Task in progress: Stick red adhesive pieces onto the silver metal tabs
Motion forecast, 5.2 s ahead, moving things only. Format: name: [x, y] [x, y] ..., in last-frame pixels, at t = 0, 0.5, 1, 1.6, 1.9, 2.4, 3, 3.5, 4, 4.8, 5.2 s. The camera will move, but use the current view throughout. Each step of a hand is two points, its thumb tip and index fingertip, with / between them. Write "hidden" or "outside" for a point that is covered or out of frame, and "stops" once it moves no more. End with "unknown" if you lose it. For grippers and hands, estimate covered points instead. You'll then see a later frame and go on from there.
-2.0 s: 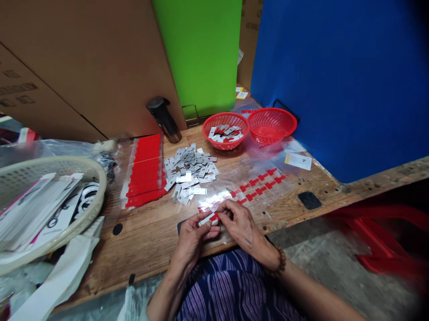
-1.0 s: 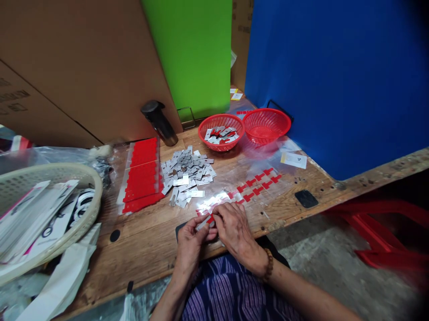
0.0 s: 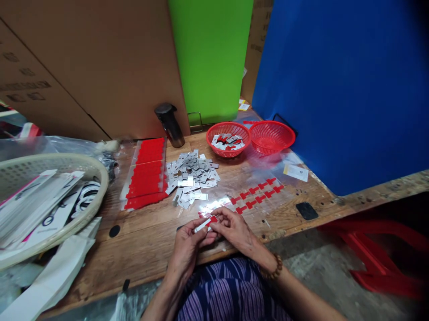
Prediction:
silver metal tab: [203, 225] [202, 226] [201, 226] [200, 228] [199, 231] [195, 231] [195, 233] [194, 230] [203, 227] hidden hidden
left hand: [211, 229]/[209, 219] [207, 229]/[201, 223] [209, 229]/[204, 225] [208, 229]/[204, 227] [208, 231]/[205, 230] [204, 231]/[203, 230] [201, 232]/[200, 229] [200, 230]/[200, 230] [197, 223]/[199, 224] [196, 223]/[198, 224] [195, 222]/[196, 223]
right hand: [212, 224]/[211, 218] [206, 225]/[209, 223] [208, 218]/[208, 224] [208, 212]/[208, 222] [200, 217]/[208, 226] [205, 230]/[202, 221] [207, 233]/[203, 218] [202, 222]/[203, 225] [204, 219]/[210, 221] [185, 186]/[184, 188] [186, 179]/[186, 184]

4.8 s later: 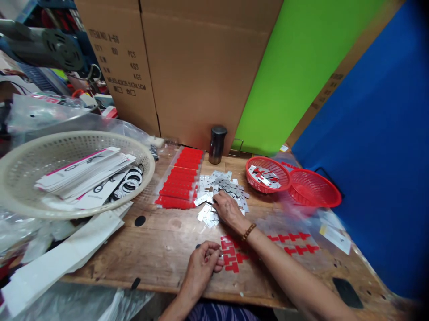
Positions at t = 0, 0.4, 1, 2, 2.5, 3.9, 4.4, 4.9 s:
silver metal tab: hidden [217, 192] [227, 240] [223, 238] [221, 224] [220, 228] [232, 255] [235, 258]
red adhesive piece: hidden hidden hidden hidden hidden [237, 250] [243, 260] [242, 261]
left hand: [222, 249]/[220, 250] [223, 247]/[219, 248] [229, 239]/[228, 243] [224, 240]/[221, 243] [224, 223]/[222, 224] [228, 231]/[223, 226] [238, 266]/[235, 250] [244, 269]/[239, 252]
right hand: [216, 204]/[214, 205] [221, 199]/[219, 203] [233, 240]/[232, 237] [242, 240]/[236, 234] [234, 237]/[231, 238] [244, 250]/[246, 253] [250, 258]/[252, 262] [250, 261]/[250, 264]

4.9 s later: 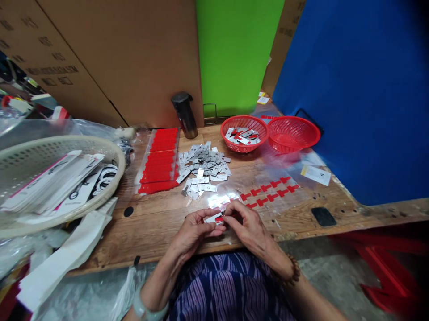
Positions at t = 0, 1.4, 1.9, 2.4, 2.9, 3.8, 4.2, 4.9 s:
silver metal tab: [213, 218] [213, 216] [211, 215] [211, 216] [210, 217] [206, 220] [207, 220] [206, 224]
right hand: [228, 217]/[227, 219] [226, 217]/[225, 219] [226, 215]/[225, 220] [226, 214]/[224, 217] [227, 214]/[222, 217] [232, 205]/[229, 200] [215, 221]/[216, 218] [213, 217]/[219, 223]

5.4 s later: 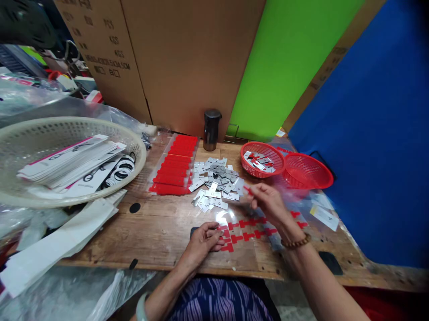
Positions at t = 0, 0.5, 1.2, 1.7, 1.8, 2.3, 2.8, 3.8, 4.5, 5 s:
silver metal tab: hidden hidden [222, 222] [230, 236] [230, 239] [227, 248] [215, 220] stops
left hand: [223, 232]/[219, 226] [224, 234]/[220, 229] [220, 221]/[219, 223] [232, 237]/[226, 234] [234, 238]/[228, 236] [235, 246]/[229, 248] [221, 222]/[214, 218] stops
right hand: [251, 189]/[252, 194] [220, 197]/[217, 193] [236, 226]/[230, 230] [242, 243]/[237, 236] [242, 245]/[238, 240] [238, 256]/[237, 250] [237, 242]/[232, 242] [232, 234]/[228, 233] [231, 235]/[230, 238] [234, 243]/[235, 249]

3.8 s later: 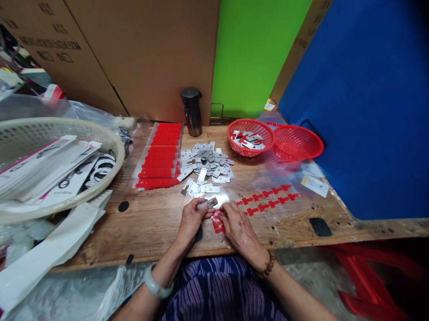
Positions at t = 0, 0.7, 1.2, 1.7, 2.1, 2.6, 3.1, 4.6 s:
silver metal tab: [208, 204] [208, 203] [208, 204] [214, 217] [218, 221] [218, 221] [218, 221] [215, 219]
red adhesive piece: hidden hidden [218, 229] [225, 220] stops
left hand: [212, 205]/[207, 201] [210, 205]/[207, 201] [210, 205]/[207, 200] [217, 222]/[216, 212] [224, 227]/[222, 216] [224, 226]/[222, 215] [225, 227]/[221, 216] [223, 223]/[218, 215]
right hand: [224, 217]/[220, 216] [224, 217]/[222, 220] [225, 225]/[227, 230] [233, 219]/[236, 222] [233, 222]/[234, 225] [232, 221]/[233, 224] [231, 221]/[232, 224] [232, 218]/[229, 219]

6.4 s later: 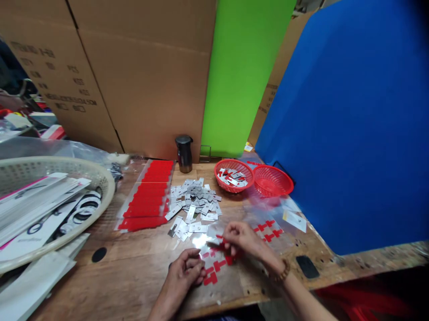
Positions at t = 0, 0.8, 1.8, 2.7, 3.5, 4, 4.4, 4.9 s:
silver metal tab: hidden hidden [198, 244] [202, 252] [201, 251] [201, 252] [200, 252] [204, 261]
red adhesive piece: hidden hidden hidden [210, 277] [210, 277] [210, 277] [209, 282] [217, 263]
left hand: [204, 263]/[201, 254] [208, 267]/[204, 258] [200, 250]/[200, 248] [204, 255]/[201, 257] [207, 254]/[203, 251] [205, 254]/[202, 250] [205, 254]/[202, 249] [210, 267]/[207, 255]
right hand: [223, 233]/[227, 237] [210, 231]/[206, 231] [201, 270]/[195, 271] [221, 256]/[217, 247] [217, 276]/[212, 274] [216, 273]/[213, 277] [220, 286]/[218, 295] [223, 261]/[227, 263]

